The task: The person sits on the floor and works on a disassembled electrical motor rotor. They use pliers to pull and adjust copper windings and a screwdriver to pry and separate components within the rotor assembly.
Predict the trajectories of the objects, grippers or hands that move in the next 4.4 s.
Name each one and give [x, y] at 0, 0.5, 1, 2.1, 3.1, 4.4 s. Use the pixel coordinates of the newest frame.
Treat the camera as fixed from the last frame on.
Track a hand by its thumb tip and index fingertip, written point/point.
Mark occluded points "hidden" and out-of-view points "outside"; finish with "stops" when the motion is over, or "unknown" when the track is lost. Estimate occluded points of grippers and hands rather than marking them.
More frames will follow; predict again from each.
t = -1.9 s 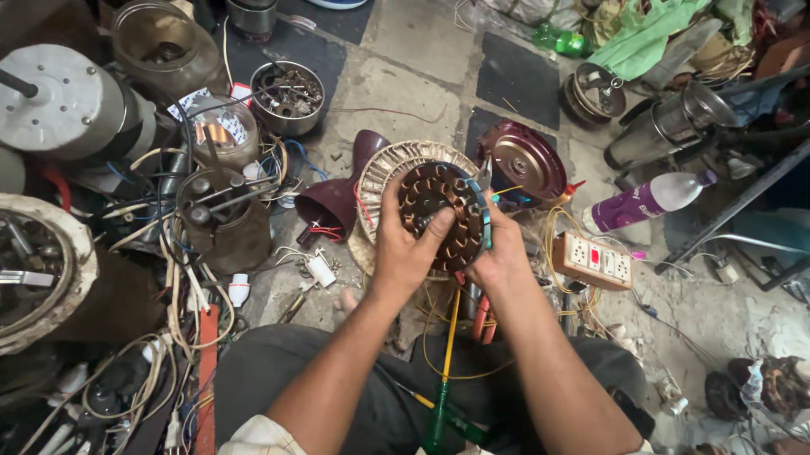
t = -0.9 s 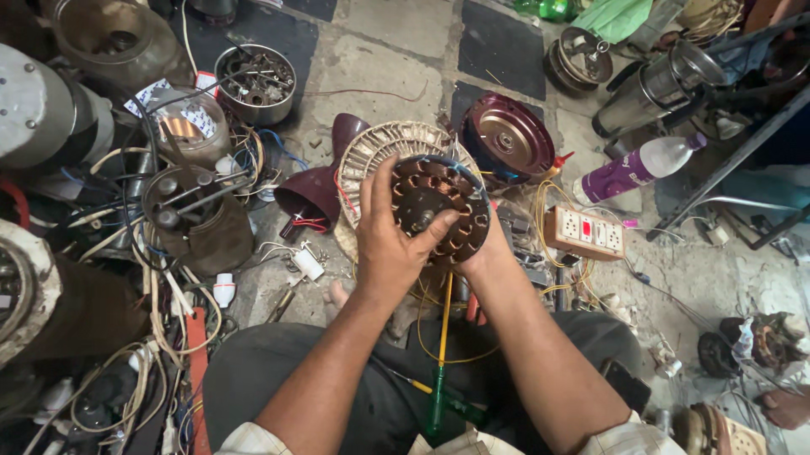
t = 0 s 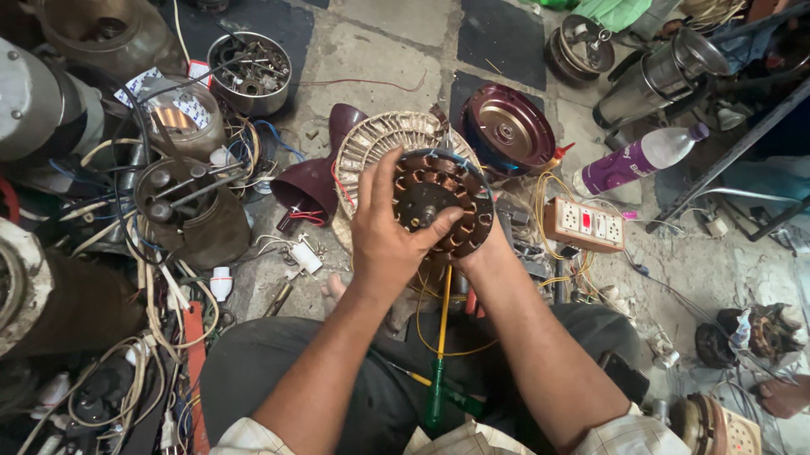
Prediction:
round motor rotor with copper windings: [439, 205] [416, 189] [359, 162] [380, 172] [391, 171] [391, 172]
teal-handled long-nose pliers: hidden [472, 197] [509, 240] [538, 168] [460, 217] [460, 217]
left hand: [460, 211]/[399, 149] [436, 190]/[370, 136] [378, 157]/[307, 121] [397, 170]/[339, 131] [406, 171]/[347, 125] [405, 167]/[343, 123]
right hand: [450, 173]/[422, 165] [462, 205]/[445, 203] [510, 285]/[497, 277] [542, 203]/[549, 199] [498, 194]/[506, 195] [555, 177]/[548, 170]

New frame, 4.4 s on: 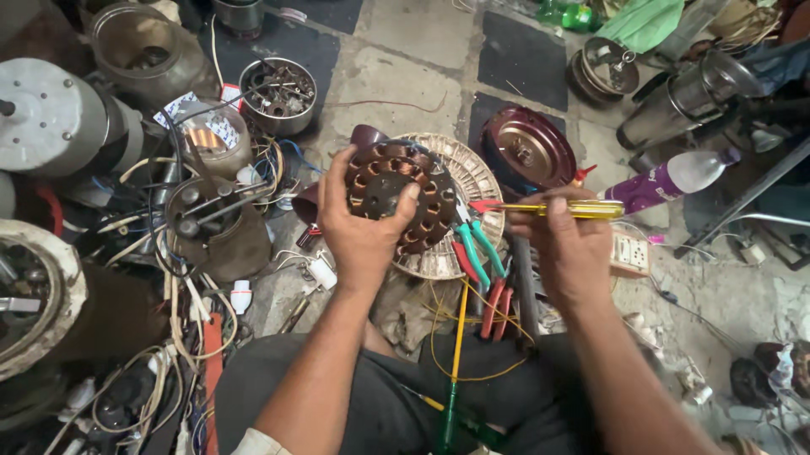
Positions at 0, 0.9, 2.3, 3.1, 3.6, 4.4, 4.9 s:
round motor rotor with copper windings: [397, 195] [403, 202] [403, 206] [402, 206] [392, 238] [399, 245] [396, 249]
screwdriver with translucent yellow handle: [563, 209] [500, 246] [528, 222] [559, 220] [607, 187] [464, 230] [455, 231]
left hand: [411, 191]/[353, 149] [421, 201]/[364, 154] [416, 198]/[362, 157] [396, 199]/[373, 166] [352, 211]/[434, 201] [380, 219]/[438, 221] [398, 228]/[445, 235]
right hand: [558, 202]/[552, 194] [479, 232]/[489, 223] [503, 219]/[512, 208] [545, 219]/[555, 203] [596, 189]/[599, 180] [437, 245]/[445, 222] [437, 242]/[441, 224]

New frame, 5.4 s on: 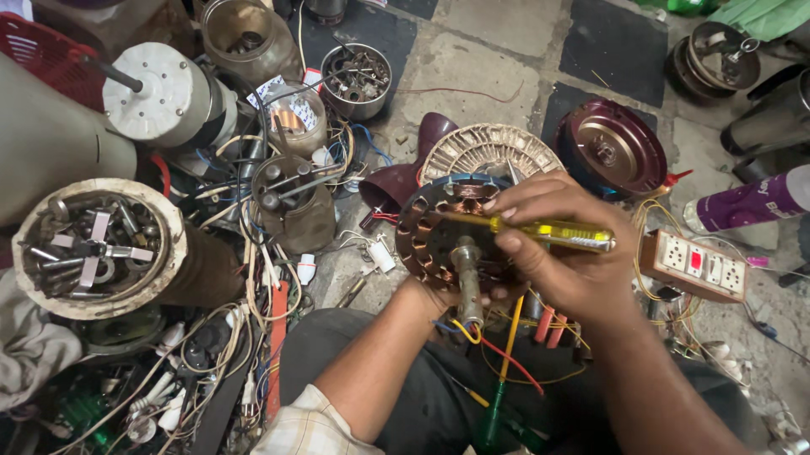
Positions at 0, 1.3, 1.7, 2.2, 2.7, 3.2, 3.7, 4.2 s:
round motor rotor with copper windings: [458, 235] [472, 224] [492, 233] [483, 246] [483, 248] [478, 246] [479, 240] [466, 197]
screwdriver with translucent yellow handle: [534, 229] [577, 179] [598, 198] [606, 217] [599, 221] [589, 224] [579, 225] [700, 218]
left hand: [477, 224]/[514, 244] [494, 210]/[528, 230] [504, 232]/[543, 250] [462, 199]/[524, 206] [452, 209]/[508, 208] [453, 202]/[512, 211] [444, 204]/[507, 213] [443, 173]/[462, 170]
right hand: [499, 236]/[512, 218] [591, 163]/[577, 167] [627, 183]/[605, 187] [642, 208]/[618, 206] [630, 209]/[610, 211] [616, 215]/[600, 214] [584, 221]/[586, 209] [707, 203]/[716, 198]

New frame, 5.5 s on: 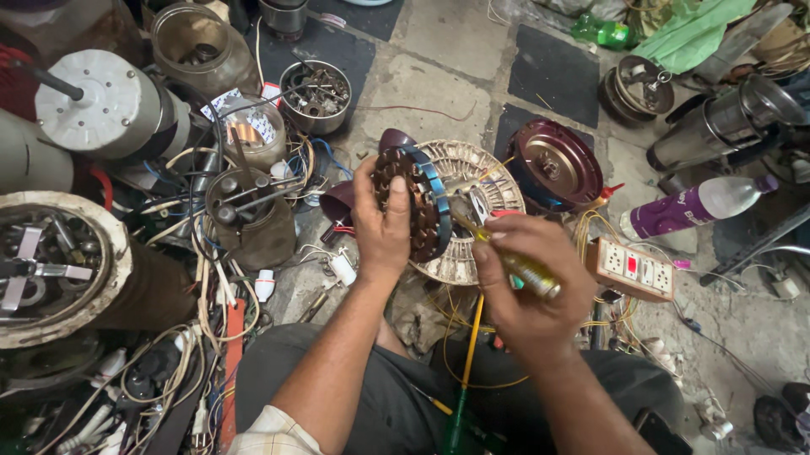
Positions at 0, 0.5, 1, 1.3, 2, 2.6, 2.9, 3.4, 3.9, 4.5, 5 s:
round motor rotor with copper windings: [411, 203] [410, 200] [426, 194] [425, 194] [421, 193] [417, 192] [418, 195] [420, 201] [424, 204] [420, 206] [403, 205]
screwdriver with translucent yellow handle: [509, 257] [497, 265] [567, 239] [549, 240] [559, 230] [554, 220] [546, 222] [516, 263] [512, 274] [573, 276] [569, 280]
left hand: [400, 180]/[383, 158] [397, 178]/[379, 158] [432, 179]/[380, 149] [442, 187]/[390, 148] [423, 175]/[390, 150] [414, 175]/[386, 150] [414, 177]/[388, 152] [410, 179]/[395, 156] [415, 181]/[397, 159] [399, 180]/[416, 174] [390, 188]/[429, 181]
right hand: [479, 248]/[502, 238] [470, 250]/[492, 247] [563, 236]/[582, 229] [544, 234]/[564, 228] [565, 219]/[569, 215] [562, 209]/[562, 205] [537, 214]/[544, 206] [478, 235]/[492, 225] [477, 240]/[491, 231] [529, 242]/[544, 231] [527, 253]/[548, 241]

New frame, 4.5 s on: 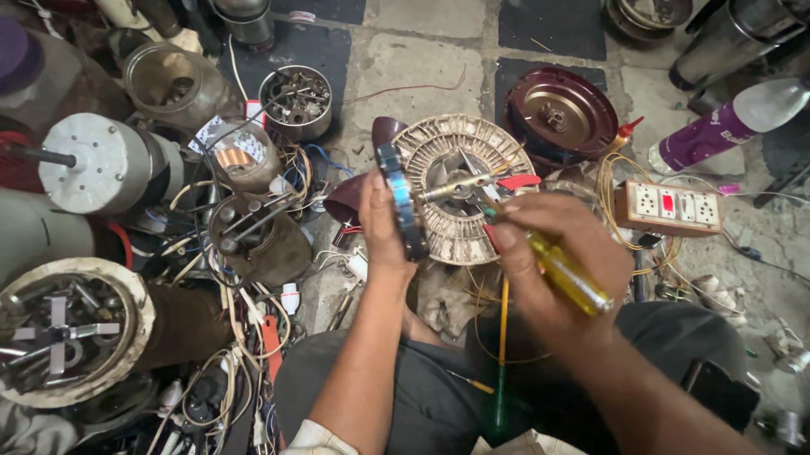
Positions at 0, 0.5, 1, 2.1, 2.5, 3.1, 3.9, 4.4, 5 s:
round motor rotor with copper windings: [402, 202] [386, 204] [418, 211] [432, 210] [431, 210] [428, 209] [421, 209] stops
screwdriver with translucent yellow handle: [548, 259] [548, 263] [517, 253] [536, 256] [538, 246] [528, 264] [531, 256] [537, 261] [530, 260]
left hand: [374, 182]/[393, 170] [369, 190]/[407, 175] [396, 184]/[423, 175] [420, 186]/[407, 166] [423, 186]/[404, 166] [421, 186]/[399, 164] [418, 186]/[393, 164] [413, 188]/[388, 162] [401, 186]/[389, 162]
right hand: [499, 231]/[511, 217] [502, 241]/[520, 226] [484, 242]/[486, 223] [501, 233]/[511, 224] [499, 230]/[507, 223] [491, 246]/[496, 239] [496, 242]/[501, 233] [499, 249]/[507, 239] [494, 255]/[505, 237]

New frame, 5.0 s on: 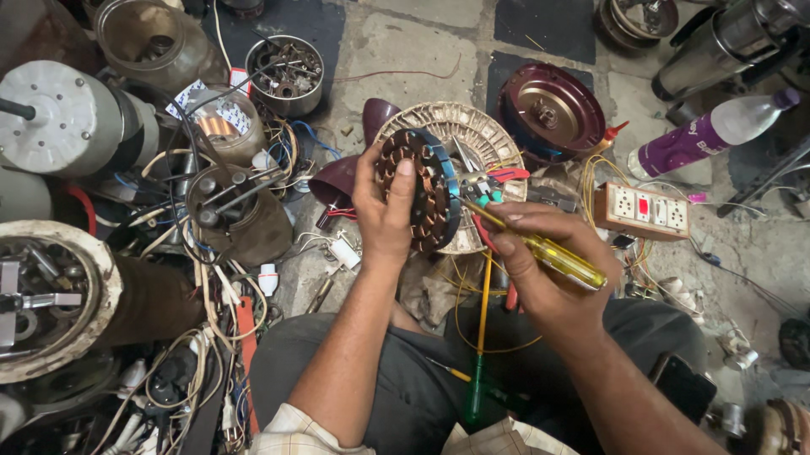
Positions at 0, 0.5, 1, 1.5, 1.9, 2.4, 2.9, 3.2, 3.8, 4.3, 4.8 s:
round motor rotor with copper windings: [419, 190] [418, 190] [418, 191] [423, 193] [429, 196] [436, 201] [440, 199] [431, 193] [410, 195] [420, 194] [428, 195]
screwdriver with translucent yellow handle: [539, 248] [536, 245] [537, 222] [508, 236] [552, 236] [474, 239] [465, 255] [483, 289] [525, 192] [525, 196] [509, 240]
left hand: [406, 167]/[393, 143] [405, 167]/[391, 144] [405, 168]/[393, 144] [409, 170]/[401, 146] [407, 169]/[423, 164] [421, 174]/[423, 158] [426, 174]/[425, 156] [420, 170]/[406, 149] [391, 175]/[388, 148] [391, 167]/[393, 146] [424, 171]/[393, 148]
right hand: [503, 241]/[514, 223] [497, 235]/[510, 219] [511, 219]/[516, 205] [485, 240]/[488, 224] [526, 227]/[521, 225] [462, 246]/[461, 181] [459, 259]/[445, 210] [462, 270]/[456, 246] [501, 181]/[477, 194] [503, 189]/[490, 204] [478, 232]/[498, 183]

